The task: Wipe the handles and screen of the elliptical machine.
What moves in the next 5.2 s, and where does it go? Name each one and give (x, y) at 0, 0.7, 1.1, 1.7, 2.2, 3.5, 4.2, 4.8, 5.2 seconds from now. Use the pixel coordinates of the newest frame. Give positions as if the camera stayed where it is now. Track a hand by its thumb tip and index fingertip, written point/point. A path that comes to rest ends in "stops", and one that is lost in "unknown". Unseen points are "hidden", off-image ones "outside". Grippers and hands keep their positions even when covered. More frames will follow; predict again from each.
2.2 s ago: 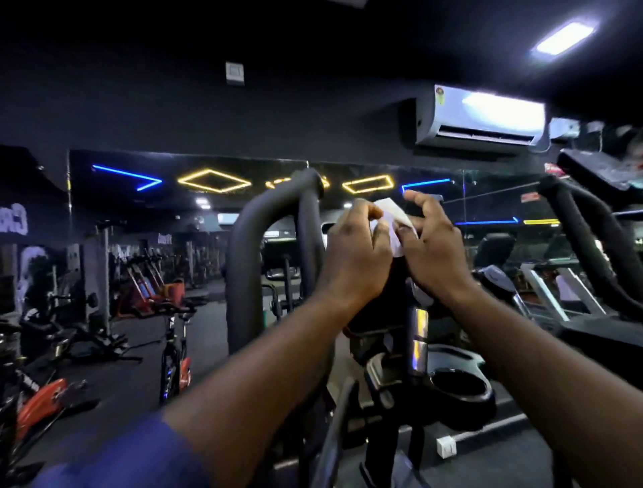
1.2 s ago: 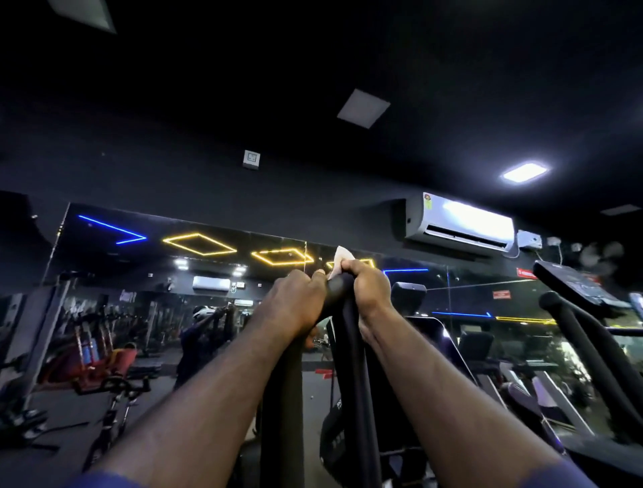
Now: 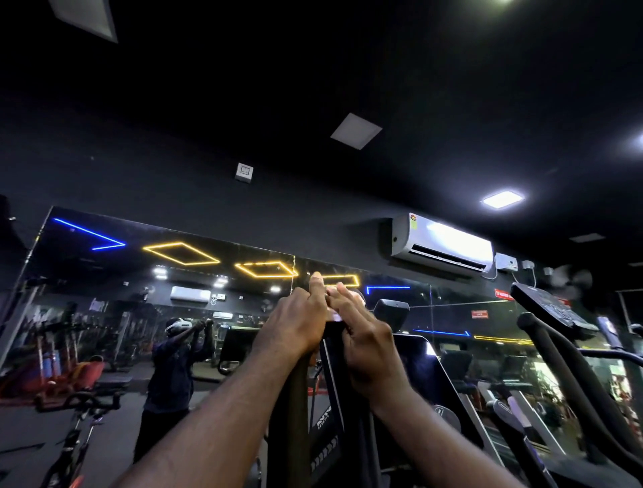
white cleaning wipe: (340, 305) (366, 332) (373, 319) (344, 345) (333, 355) (372, 329) (364, 350) (368, 398) (352, 386)
left hand: (319, 270)/(323, 309) (322, 269)/(318, 318) (325, 268)/(314, 307) (324, 274)/(313, 314) (339, 283)/(315, 322) (336, 287)/(317, 325) (339, 298)/(313, 331) (323, 315)/(301, 342) (316, 332)/(299, 354)
right hand: (335, 318)/(324, 295) (359, 328)/(358, 328) (369, 326)/(355, 325) (356, 358)/(342, 329) (339, 362)/(330, 356) (365, 339)/(354, 336) (360, 362)/(346, 352) (375, 425)/(366, 380) (362, 419)/(338, 393)

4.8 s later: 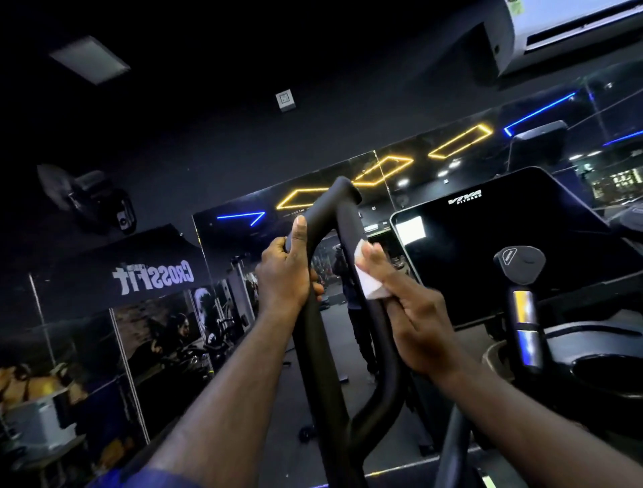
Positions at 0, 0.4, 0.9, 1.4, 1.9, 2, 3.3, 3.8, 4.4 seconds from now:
white cleaning wipe: (369, 274) (356, 268) (368, 319) (380, 353) (367, 431) (377, 410) (380, 380) (381, 413) (402, 316)
left hand: (299, 219)/(305, 248) (295, 238)/(305, 258) (308, 246)/(309, 267) (318, 271)/(310, 273) (315, 293)/(302, 282) (316, 291)/(303, 279) (320, 288)/(307, 287) stops
right hand: (387, 293)/(359, 259) (378, 291)/(343, 278) (380, 350)/(353, 342) (389, 371)/(368, 354) (377, 445)/(352, 400) (401, 429)/(365, 388) (391, 395)/(365, 377) (390, 394)/(355, 386) (400, 328)/(380, 322)

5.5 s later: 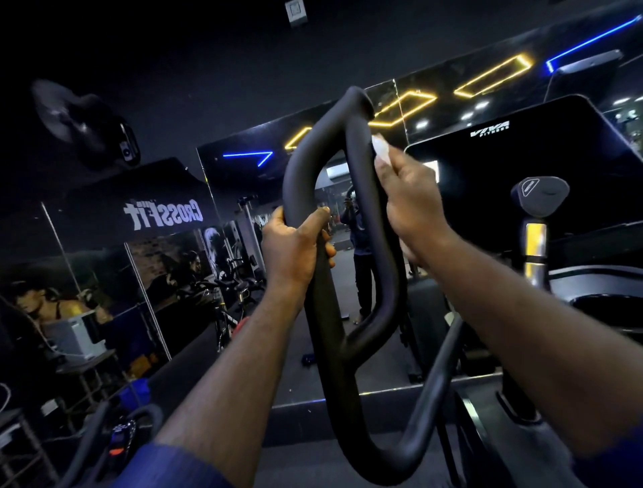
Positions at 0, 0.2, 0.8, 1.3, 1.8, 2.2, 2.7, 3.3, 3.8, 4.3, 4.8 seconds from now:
white cleaning wipe: (381, 150) (373, 171) (378, 319) (331, 326) (301, 305) (301, 303) (333, 391) (362, 400) (332, 392) (339, 403) (319, 358)
left hand: (326, 211)/(313, 215) (325, 211)/(312, 213) (328, 248)/(324, 259) (297, 282)/(336, 290) (256, 302)/(327, 312) (249, 302)/(324, 313) (283, 354)/(356, 381) (289, 354)/(351, 369) (277, 369)/(331, 377) (288, 345)/(371, 377) (307, 335)/(362, 365)
right hand: (380, 174)/(372, 153) (381, 188)/(369, 147) (387, 343)/(359, 311) (351, 346)/(340, 302) (313, 347)/(292, 318) (302, 338)/(304, 317) (324, 444)/(330, 417) (357, 402)/(352, 379) (359, 380)/(340, 386) (348, 435)/(328, 394) (316, 402)/(323, 377)

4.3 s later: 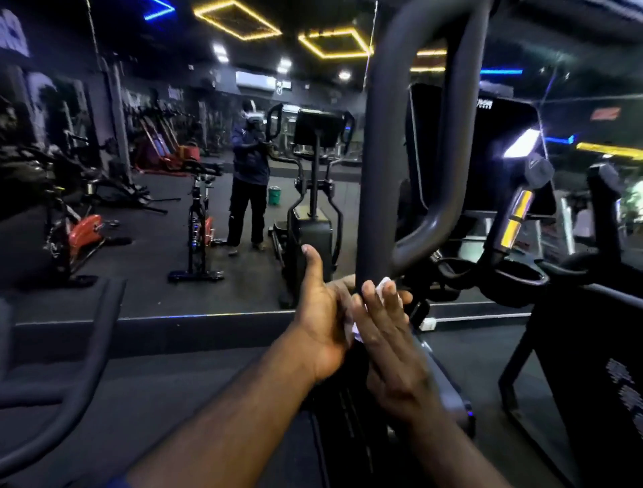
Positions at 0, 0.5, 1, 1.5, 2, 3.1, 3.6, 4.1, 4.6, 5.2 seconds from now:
white cleaning wipe: (370, 307) (355, 262) hidden hidden hidden (365, 23) (401, 105) (384, 343) (378, 332) (378, 370)
left hand: (310, 243)/(392, 288) (317, 239)/(393, 276) (328, 175)/(415, 229) (310, 113)/(411, 151) (328, 38)/(412, 98) (336, 54)/(423, 105) (350, 108)/(417, 131) (403, 213)/(388, 241) (402, 221)/(383, 253) (399, 239)/(398, 256)
right hand: (371, 335)/(362, 297) (357, 303)/(347, 282) (365, 180)/(352, 173) (365, 107)/(365, 110) (413, 30)/(395, 27) (362, 27)/(378, 49) (404, 134)/(411, 98) (386, 363)/(392, 326) (389, 331)/(393, 301) (362, 372)/(368, 340)

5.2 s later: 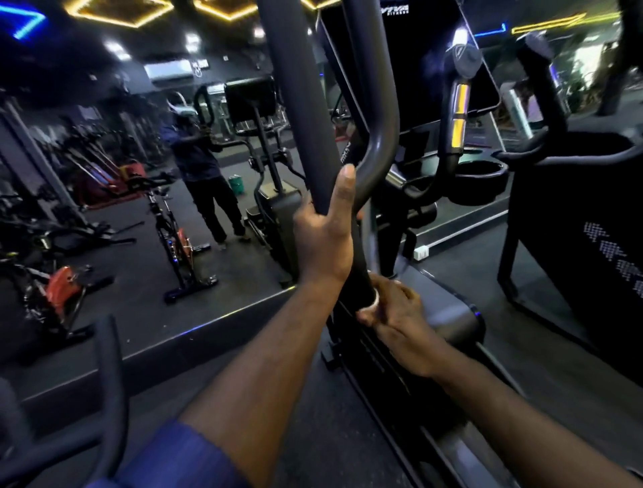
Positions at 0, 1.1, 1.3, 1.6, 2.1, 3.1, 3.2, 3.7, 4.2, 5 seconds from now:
white cleaning wipe: (371, 303) (372, 274) (370, 229) (373, 250) (391, 278) (504, 157) (493, 143) (399, 111) (386, 97) (385, 75)
left hand: (346, 172)/(352, 190) (377, 287)/(354, 272) (378, 290)/(356, 273) (378, 291)/(354, 276) (402, 286)/(408, 320) (435, 129)/(435, 148) (420, 121)/(428, 139) (359, 92)/(355, 119) (351, 90)/(358, 105) (351, 80)/(350, 102)
right hand: (357, 309)/(353, 279) (363, 278)/(355, 268) (368, 237)/(360, 232) (364, 249)/(363, 251) (401, 292)/(378, 271) (508, 148)/(504, 150) (498, 133)/(496, 136) (416, 120)/(415, 112) (375, 141)/(371, 108) (383, 96)/(368, 76)

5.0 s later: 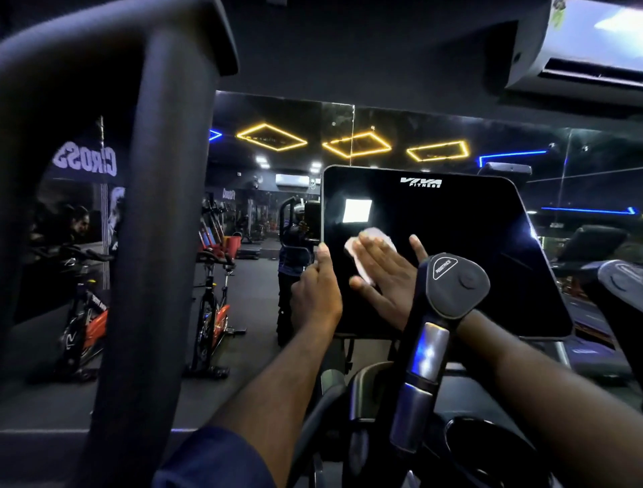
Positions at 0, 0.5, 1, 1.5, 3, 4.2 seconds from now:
white cleaning wipe: (370, 250) (352, 220) (334, 204) (366, 172) (510, 190) (535, 288)
left hand: (318, 245)/(329, 266) (317, 248)/(322, 265) (317, 247)/(325, 264) (336, 246)/(319, 222) (449, 176)/(427, 166) (474, 227)/(463, 196)
right hand: (352, 277)/(354, 244) (345, 235)/(340, 209) (334, 220)/(328, 193) (363, 183)/(361, 160) (477, 180)/(509, 178) (491, 289)/(526, 270)

